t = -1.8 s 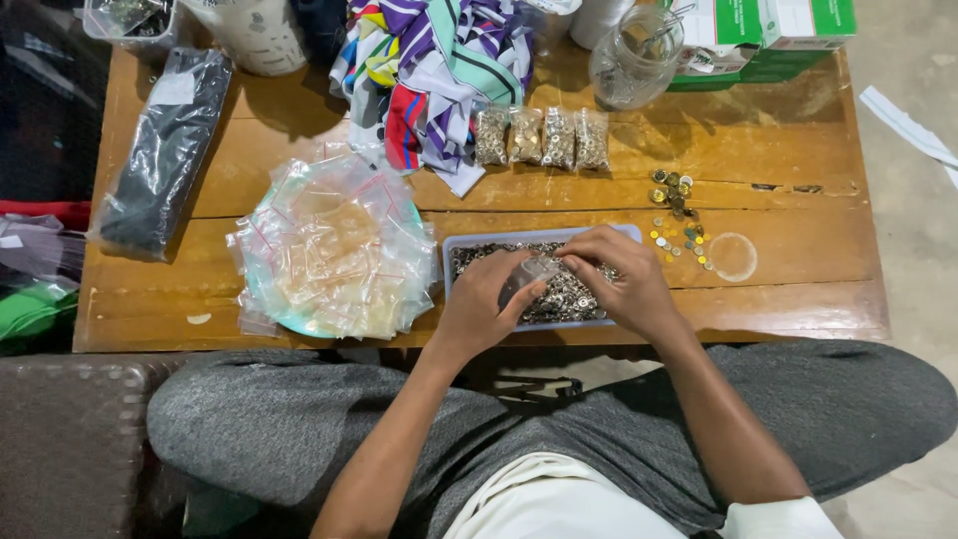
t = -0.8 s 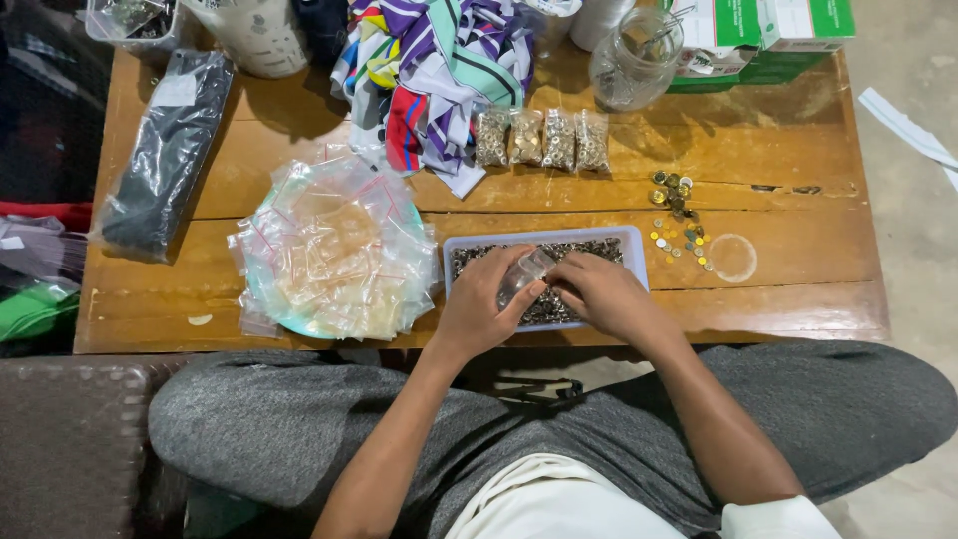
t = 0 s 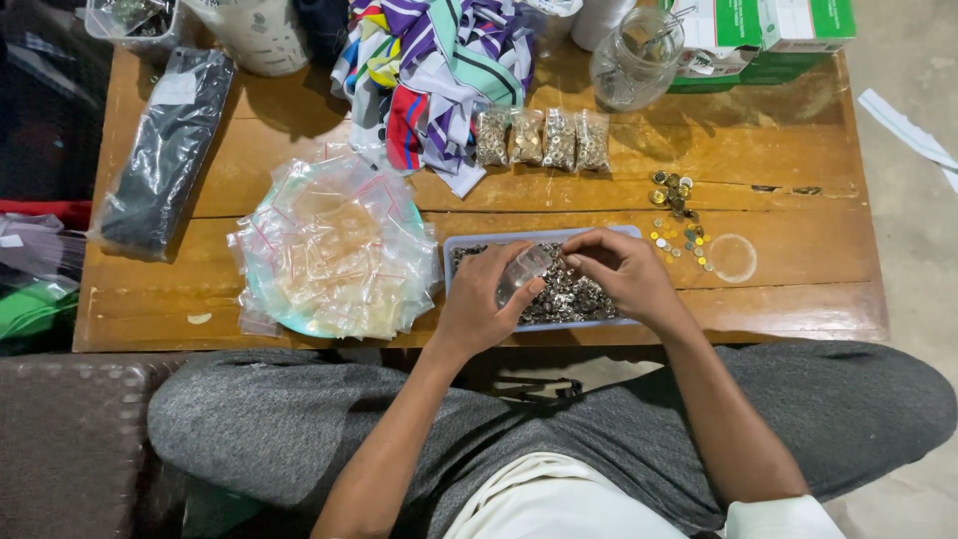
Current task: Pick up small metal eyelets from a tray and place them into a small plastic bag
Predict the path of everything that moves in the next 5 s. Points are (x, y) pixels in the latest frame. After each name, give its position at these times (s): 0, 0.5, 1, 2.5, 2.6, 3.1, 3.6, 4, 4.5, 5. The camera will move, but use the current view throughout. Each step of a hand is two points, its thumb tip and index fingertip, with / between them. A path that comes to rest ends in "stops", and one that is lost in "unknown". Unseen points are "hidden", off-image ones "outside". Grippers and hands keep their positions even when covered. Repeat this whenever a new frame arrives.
small clear plastic zip bag: (524, 271) (535, 280) (516, 268) (530, 274) (529, 274) (526, 276) (501, 255) (506, 259) stops
left hand: (546, 284)/(532, 244) (551, 297)/(538, 255) (533, 275)/(524, 247) (542, 287)/(538, 258) (542, 292)/(538, 256) (541, 291)/(532, 256) (514, 258)/(509, 231) (522, 263)/(513, 233) stops
right hand: (570, 265)/(563, 254) (564, 263)/(559, 263) (563, 256)/(560, 245) (422, 479)/(434, 453) (413, 488)/(424, 459) (411, 517)/(394, 487) (546, 273)/(538, 244) (550, 300)/(535, 279) (556, 270)/(545, 259) (546, 278)/(545, 262)

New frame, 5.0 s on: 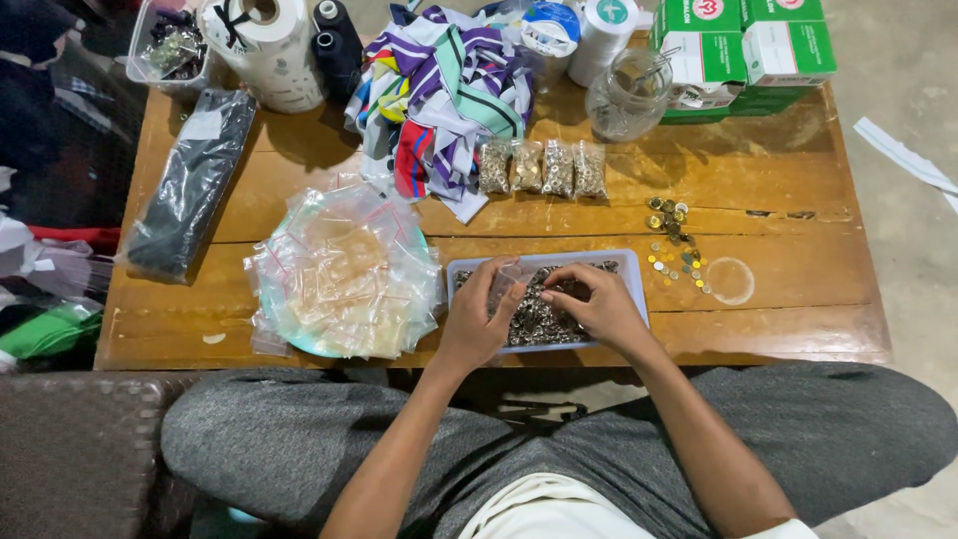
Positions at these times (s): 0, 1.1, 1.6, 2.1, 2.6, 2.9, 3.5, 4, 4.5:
small clear plastic zip bag: (509, 281) (506, 282) (520, 289) (527, 290) (530, 304) (523, 293) (521, 292) (503, 280) (502, 282)
left hand: (523, 288)/(516, 261) (524, 285)/(518, 261) (540, 302)/(531, 271) (543, 307)/(534, 274) (549, 312)/(546, 278) (544, 307)/(536, 276) (542, 305)/(532, 275) (518, 286)/(514, 259) (519, 285)/(516, 257)
right hand: (544, 299)/(543, 283) (555, 293)/(548, 269) (554, 297)/(546, 281) (564, 287)/(557, 274) (557, 289)/(552, 284) (571, 277)/(564, 269) (564, 306)/(553, 291) (546, 295)/(539, 279) (546, 308)/(537, 296)

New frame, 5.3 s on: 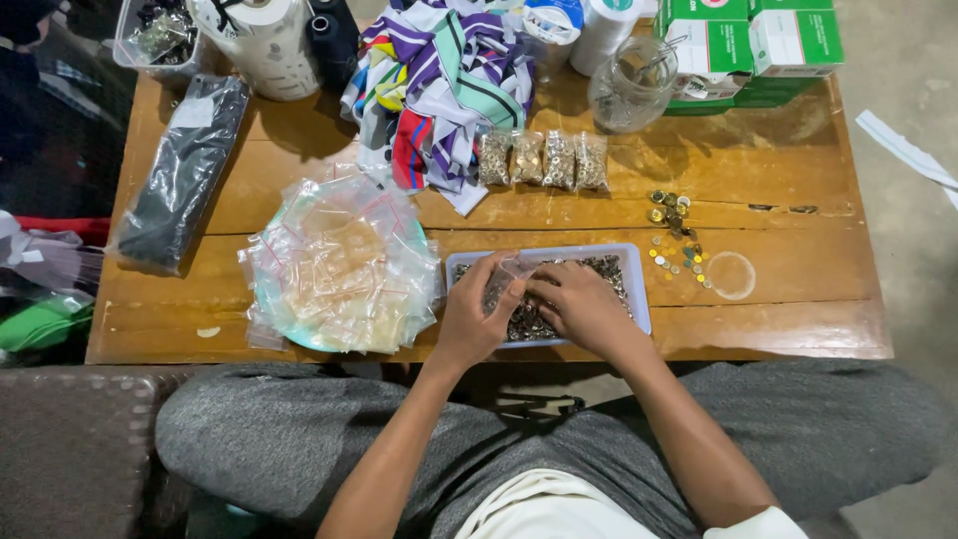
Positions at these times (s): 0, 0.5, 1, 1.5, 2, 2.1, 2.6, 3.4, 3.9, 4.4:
left hand: (523, 282)/(519, 254) (524, 282)/(521, 254) (524, 284)/(520, 258) (525, 285)/(518, 259) (525, 286)/(518, 259) (527, 286)/(520, 258) (526, 285)/(519, 253) (541, 296)/(530, 269) (536, 287)/(526, 261) (535, 289)/(526, 261)
right hand: (541, 312)/(528, 291) (559, 283)/(548, 271) (563, 287)/(563, 266) (551, 294)/(545, 283) (540, 283)/(539, 272) (540, 284)/(538, 273) (558, 288)/(549, 272) (574, 265)/(561, 259) (557, 273)/(557, 251) (552, 299)/(546, 290)

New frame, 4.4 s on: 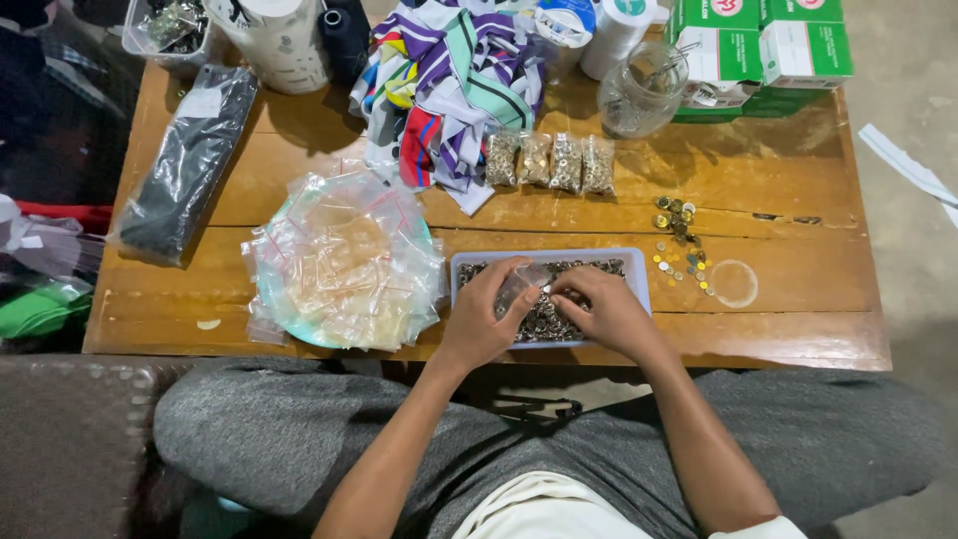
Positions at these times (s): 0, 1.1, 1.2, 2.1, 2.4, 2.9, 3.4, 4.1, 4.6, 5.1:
small clear plastic zip bag: (522, 283) (484, 271) (490, 275) (505, 278) (520, 284) (535, 301) (467, 270) (474, 270) (496, 277) (531, 295)
left hand: (542, 291)/(533, 262) (495, 267)/(498, 243) (503, 271)/(503, 246) (521, 284)/(515, 259) (540, 298)/(530, 265) (551, 315)/(541, 280) (474, 269)/(480, 246) (482, 270)/(489, 248) (512, 281)/(511, 260) (541, 302)/(534, 277)
right hand: (556, 302)/(551, 293) (515, 317)/(500, 298) (524, 318)/(512, 302) (568, 300)/(562, 280) (560, 294)/(567, 276) (550, 284)/(549, 281) (521, 305)/(507, 295) (546, 287)/(545, 271) (547, 281)/(552, 269) (559, 286)/(550, 276)

